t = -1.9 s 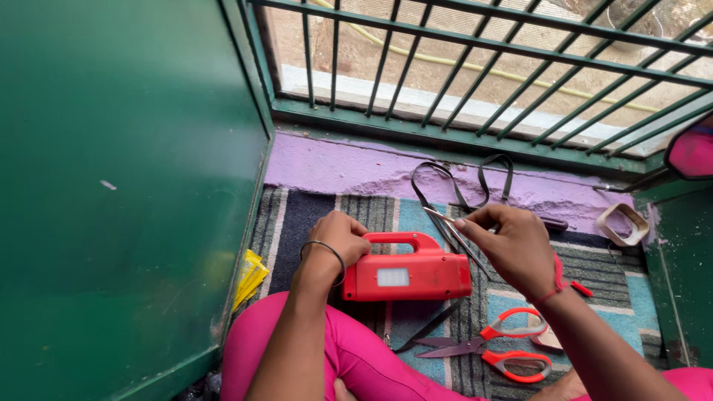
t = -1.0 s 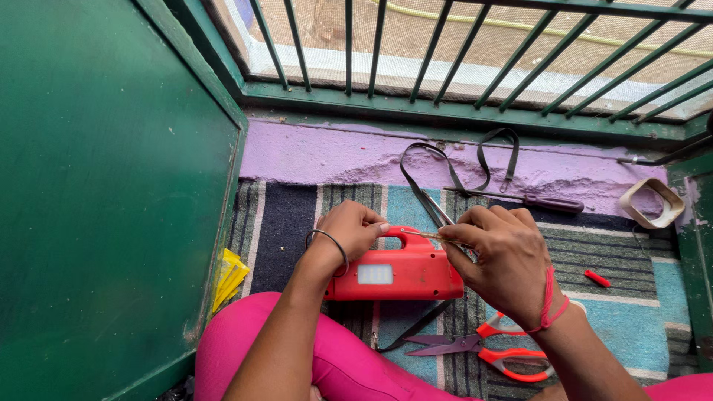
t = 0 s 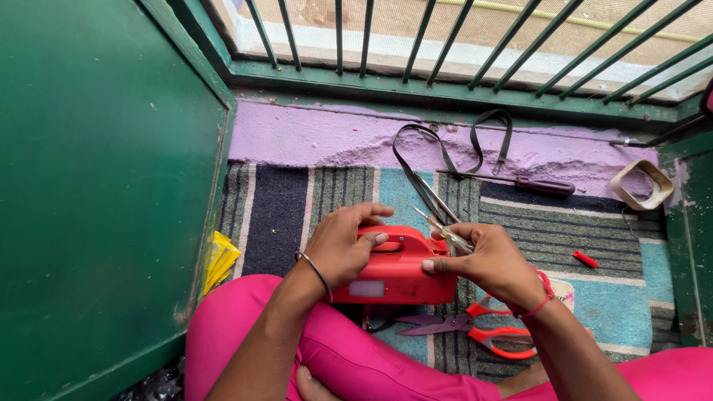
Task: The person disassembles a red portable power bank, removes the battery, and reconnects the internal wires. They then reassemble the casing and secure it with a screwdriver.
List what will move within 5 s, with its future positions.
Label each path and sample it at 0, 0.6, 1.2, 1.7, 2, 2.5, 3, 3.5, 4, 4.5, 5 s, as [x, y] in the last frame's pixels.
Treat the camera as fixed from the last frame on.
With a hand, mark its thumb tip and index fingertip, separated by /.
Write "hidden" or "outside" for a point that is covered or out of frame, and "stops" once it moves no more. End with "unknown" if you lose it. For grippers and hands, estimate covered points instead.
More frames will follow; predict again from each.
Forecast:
red casing half with light panel: [392, 278] [398, 241] [395, 236] [394, 241] [389, 244] [387, 252] [385, 254] [383, 253] [384, 249] [395, 245] [374, 258]
red casing half with circuit boards: [396, 233] [398, 216] [394, 213] [393, 217] [389, 219] [384, 219] [380, 222] [379, 220] [383, 218] [397, 220] [379, 222]
clear-handled tester screwdriver: [450, 236] [478, 248] [470, 237] [464, 246] [458, 243] [453, 235] [443, 234] [442, 236] [471, 236] [519, 244] [565, 337]
small dark foam pad: hidden hidden hidden hidden hidden [342, 207] [323, 210] [305, 213] stops
left hand: [379, 238]/[385, 213] [391, 252]/[381, 202] [356, 257]/[356, 196] [354, 266]/[349, 191] [355, 270]/[337, 202] [329, 241]/[342, 208] [327, 182]/[327, 196] [281, 189]/[277, 171] [325, 245]/[340, 200] [379, 285]/[371, 204] [370, 233]/[352, 204]
right hand: [428, 265]/[432, 243] [437, 266]/[443, 207] [439, 263]/[440, 202] [435, 263]/[438, 203] [429, 265]/[434, 205] [436, 260]/[437, 201] [429, 260]/[434, 205] [428, 259]/[434, 202] [447, 259]/[447, 201] [484, 236]/[500, 224] [415, 278]/[431, 212]

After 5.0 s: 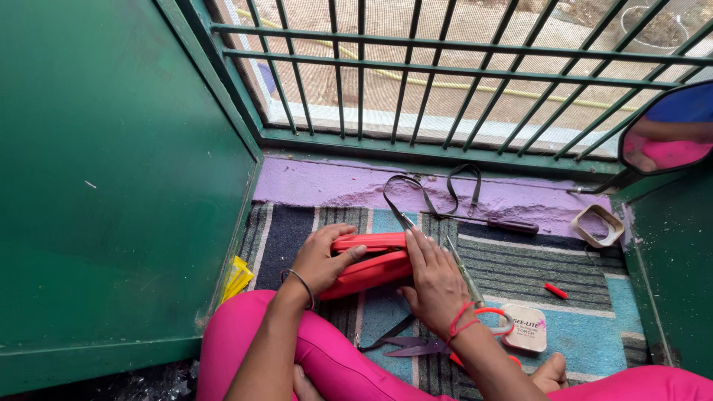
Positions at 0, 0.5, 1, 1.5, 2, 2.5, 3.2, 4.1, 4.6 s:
red casing half with light panel: [370, 275] [371, 289] [382, 281] [380, 303] [387, 310] stops
red casing half with circuit boards: [372, 241] [380, 231] [389, 240] [378, 228] [380, 228] [377, 228] [380, 243] [354, 232] [354, 232]
black rectangular battery: hidden [363, 260] [363, 260] [363, 260] [358, 241] [358, 232] [344, 201] [347, 204] [366, 223]
silver cone reflector: [432, 254] [431, 254] [433, 248] [433, 233] stops
left hand: [365, 248]/[352, 228] [362, 224]/[353, 225] [368, 243]/[366, 240] [353, 213]/[344, 228] [343, 253]/[340, 234] [357, 262]/[356, 231] [353, 235]/[343, 201] [342, 206]/[347, 211] [355, 214]/[362, 223]
right hand: [402, 289]/[411, 231] [417, 292]/[422, 276] [419, 285]/[426, 265] [431, 294]/[427, 289] [411, 263]/[408, 237] [394, 231]/[395, 216] [415, 222]/[405, 221] [399, 231]/[402, 195] [391, 245]/[379, 208]

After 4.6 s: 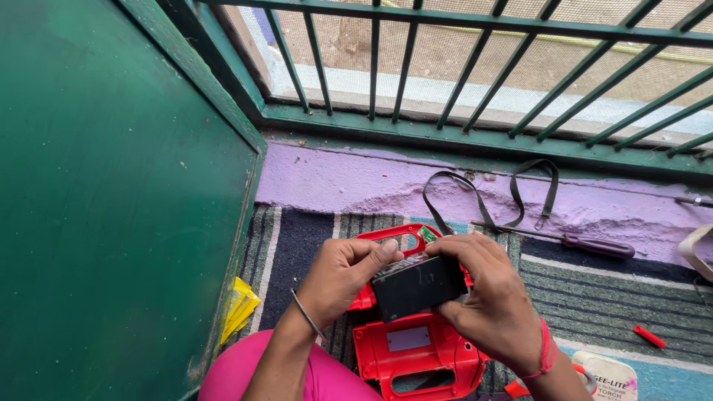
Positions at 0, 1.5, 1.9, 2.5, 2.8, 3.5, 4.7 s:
black rectangular battery: [418, 286] [430, 260] [394, 277] [383, 285] [381, 285] [388, 286] [390, 288]
left hand: [394, 249]/[402, 256] [349, 222]/[361, 229] [340, 211]/[361, 231] [330, 207]/[354, 232] [330, 208]/[355, 238] [335, 207]/[354, 252] [337, 209]/[358, 258]
right hand: [444, 299]/[431, 248] [443, 276]/[452, 234] [408, 298]/[412, 247] [395, 307]/[401, 254] [393, 306]/[399, 254] [399, 305]/[405, 253] [402, 305]/[406, 256]

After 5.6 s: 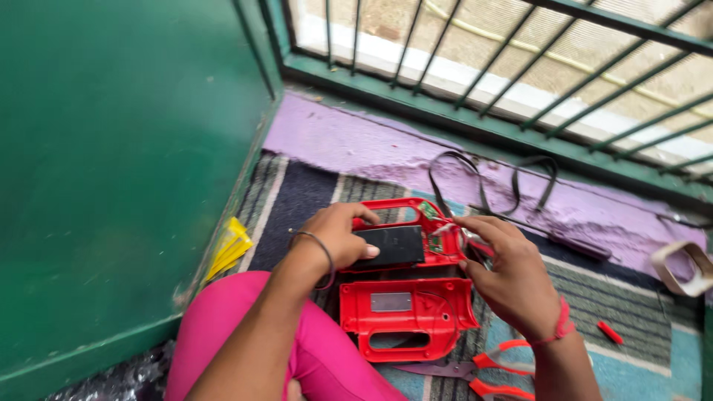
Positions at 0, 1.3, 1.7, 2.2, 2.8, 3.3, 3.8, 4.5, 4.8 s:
red casing half with circuit boards: [408, 228] [421, 233] [414, 215] stops
black rectangular battery: [388, 246] [417, 240] [449, 235] [424, 244] [417, 244] [411, 240] [414, 239] [404, 247] [393, 259]
left hand: [376, 253]/[375, 218] [393, 265]/[401, 216] [410, 265]/[429, 222] [396, 251]/[402, 219] [396, 224]/[395, 218] [369, 261]/[397, 214] [366, 256]/[397, 211] [383, 266]/[394, 227] [390, 247]/[378, 203]
right hand: [466, 262]/[456, 217] [473, 256]/[472, 219] [431, 281]/[446, 205] [434, 281]/[436, 213] [421, 270]/[424, 217] [413, 262]/[422, 210] [445, 256]/[440, 204] [473, 230]/[476, 203] [439, 216]/[443, 189]

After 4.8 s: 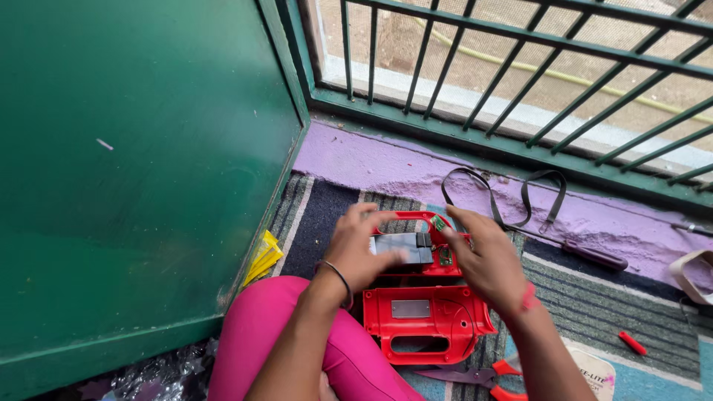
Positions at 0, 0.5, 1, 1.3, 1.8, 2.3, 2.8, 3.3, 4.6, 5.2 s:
black rectangular battery: [401, 252] [401, 252] [401, 252] [401, 252] [401, 252] [408, 241] [397, 242] [405, 247] [415, 248] [423, 253]
small dark foam pad: hidden hidden hidden [363, 207] [454, 261] [476, 246] [446, 236] [439, 240] hidden hidden
left hand: [401, 257]/[391, 217] [372, 202]/[372, 238] [360, 226]/[352, 207] [363, 212]/[353, 210] [439, 270]/[441, 252] [417, 233]/[406, 203] [394, 208]/[412, 225] [400, 212]/[418, 229] [420, 266]/[408, 206] [419, 277]/[423, 221]
right hand: [444, 228]/[449, 204] [397, 241]/[393, 231] [397, 227]/[391, 214] [468, 226]/[463, 210] [465, 267]/[455, 256] [480, 249]/[472, 259] [455, 243]/[445, 242] [447, 244]/[443, 248] [470, 241]/[466, 231] [459, 243]/[458, 237]

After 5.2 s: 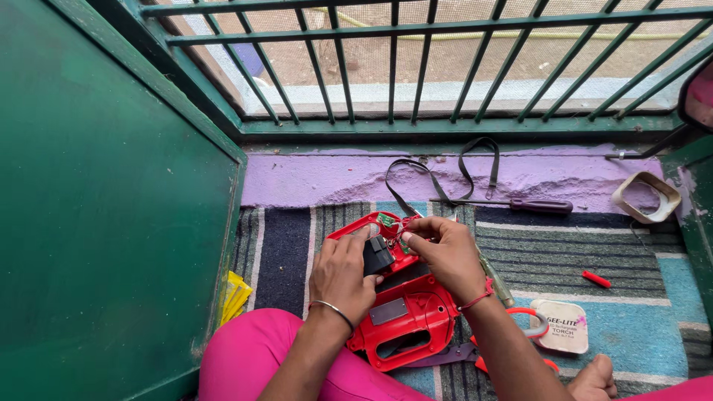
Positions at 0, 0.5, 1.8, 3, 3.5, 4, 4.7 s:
black rectangular battery: [373, 256] [375, 254] [368, 266] [360, 267] [355, 271] [343, 276] [350, 269]
left hand: [377, 280]/[365, 227] [373, 278]/[360, 224] [364, 267]/[360, 214] [375, 262]/[370, 220] [366, 269]/[368, 221] [352, 276]/[362, 226] [359, 266]/[367, 221]
right hand: [407, 236]/[406, 230] [407, 265]/[404, 252] [408, 257]/[409, 247] [410, 249]/[408, 241] [410, 252]/[407, 244] stops

